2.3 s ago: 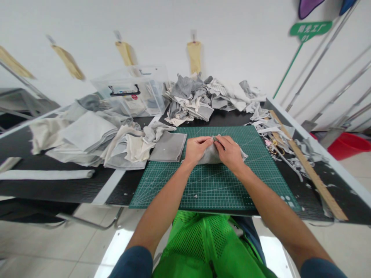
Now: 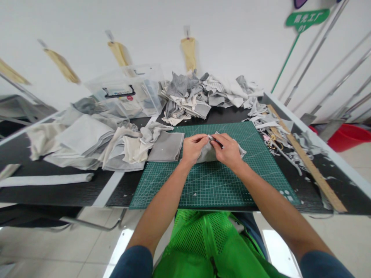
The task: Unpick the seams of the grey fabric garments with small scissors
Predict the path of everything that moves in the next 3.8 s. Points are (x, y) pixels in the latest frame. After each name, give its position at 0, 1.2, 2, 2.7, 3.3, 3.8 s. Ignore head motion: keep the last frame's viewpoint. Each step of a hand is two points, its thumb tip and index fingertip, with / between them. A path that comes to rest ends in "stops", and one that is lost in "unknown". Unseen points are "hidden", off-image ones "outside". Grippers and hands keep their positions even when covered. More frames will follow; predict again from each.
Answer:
small thread scissors: (216, 141) (218, 141) (218, 143) (224, 140) (219, 142) (219, 142)
right hand: (213, 142)/(210, 138) (215, 142)/(212, 137) (211, 144)/(211, 140) (217, 137)/(218, 137) (213, 144)/(210, 139) (213, 143)/(210, 139)

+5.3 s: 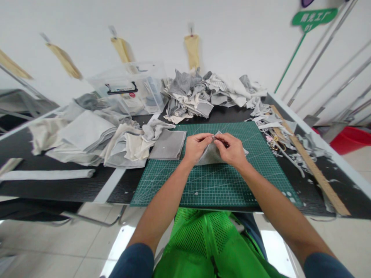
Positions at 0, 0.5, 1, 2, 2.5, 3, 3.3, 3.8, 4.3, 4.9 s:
small thread scissors: (223, 142) (223, 143) (224, 143) (228, 140) (223, 142) (226, 143) (225, 139) (228, 136) (229, 137) (224, 140)
light grey fabric piece: (211, 154) (211, 155) (211, 155) (213, 153) (207, 150) (204, 150) (211, 153) (206, 148) (203, 152) (203, 159)
left hand: (213, 139)/(213, 136) (213, 139)/(213, 136) (212, 139)/(214, 137) (210, 137)/(211, 136) (202, 132)/(201, 132) unknown
right hand: (216, 142)/(213, 139) (217, 141)/(214, 139) (216, 143)/(214, 140) (222, 138)/(221, 135) (216, 148)/(214, 139) (219, 147)/(218, 145) (219, 144)/(219, 140) (220, 139)/(219, 135) (221, 140)/(221, 131) (219, 144)/(216, 135)

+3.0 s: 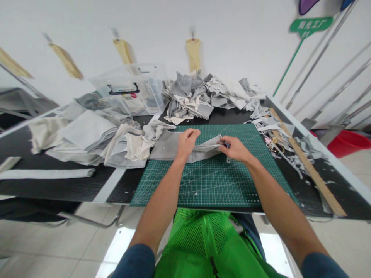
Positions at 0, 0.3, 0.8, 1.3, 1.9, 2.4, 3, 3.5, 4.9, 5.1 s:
light grey fabric piece: (205, 151) (211, 154) (206, 149) (204, 152) (204, 160) (204, 160) (209, 159) stops
right hand: (219, 148)/(219, 146) (220, 145)/(219, 141) (220, 140)/(219, 136) (221, 141)/(221, 132) (219, 145)/(216, 136) (211, 148)/(213, 135) (218, 139)/(218, 144) (215, 141)/(215, 141) (224, 134)/(220, 136) (218, 140)/(220, 134)

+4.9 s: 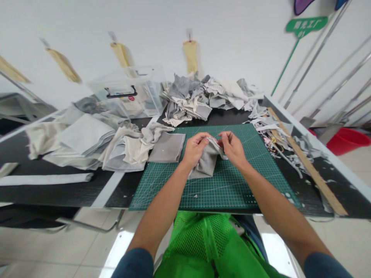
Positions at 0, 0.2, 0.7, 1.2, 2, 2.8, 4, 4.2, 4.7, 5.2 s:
right hand: (222, 135)/(219, 137) (217, 141)/(219, 135) (216, 141)/(214, 132) (213, 145)/(210, 139) (215, 145)/(210, 140) (215, 144)/(210, 142) (216, 142)/(215, 139) stops

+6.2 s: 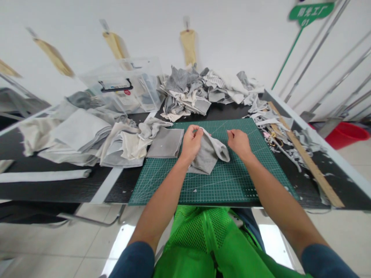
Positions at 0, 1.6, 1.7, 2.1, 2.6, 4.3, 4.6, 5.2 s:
light grey fabric piece: (207, 152) (202, 143) (208, 142) (214, 155) (207, 147) (174, 141) (169, 141) (147, 132)
flat grey fabric stack: (166, 143) (166, 143) (166, 143) (166, 143) (166, 143) (174, 152) (169, 153) (153, 141)
left hand: (203, 129)/(202, 131) (182, 121)/(183, 125) (179, 121)/(180, 124) (187, 122)/(188, 119) (187, 127)/(186, 117) (161, 142)/(159, 138) (161, 142)/(159, 135) (146, 146)/(144, 138)
right hand: (228, 132)/(228, 137) (228, 131)/(228, 135) (234, 127)/(234, 130) (231, 123)/(225, 129) (226, 130)/(225, 129) (181, 141)/(186, 139) (170, 148)/(173, 137) (150, 143)/(150, 131)

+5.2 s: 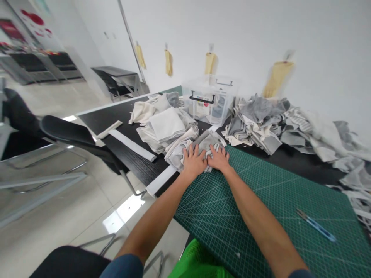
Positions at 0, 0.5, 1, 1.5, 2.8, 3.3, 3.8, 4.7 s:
light grey fabric piece: (208, 144) (186, 138) (192, 141) (196, 140) stops
flat grey fabric stack: (209, 156) (193, 142) (202, 143) (205, 146) stops
crumpled darker grey garment: (264, 108) (264, 108) (264, 108) (264, 108) (260, 116) (257, 168) (266, 195) (264, 200)
left hand: (205, 160)/(206, 151) (192, 147)/(192, 141) (220, 144)/(219, 142) (250, 142)/(252, 134) (251, 149)/(252, 148) (255, 166)/(251, 159) (261, 174)/(258, 175) (251, 168)/(253, 169)
right hand: (207, 157)/(211, 145) (193, 144)/(195, 138) (228, 144)/(226, 143) (267, 133)/(266, 135) (261, 131)/(261, 126) unknown

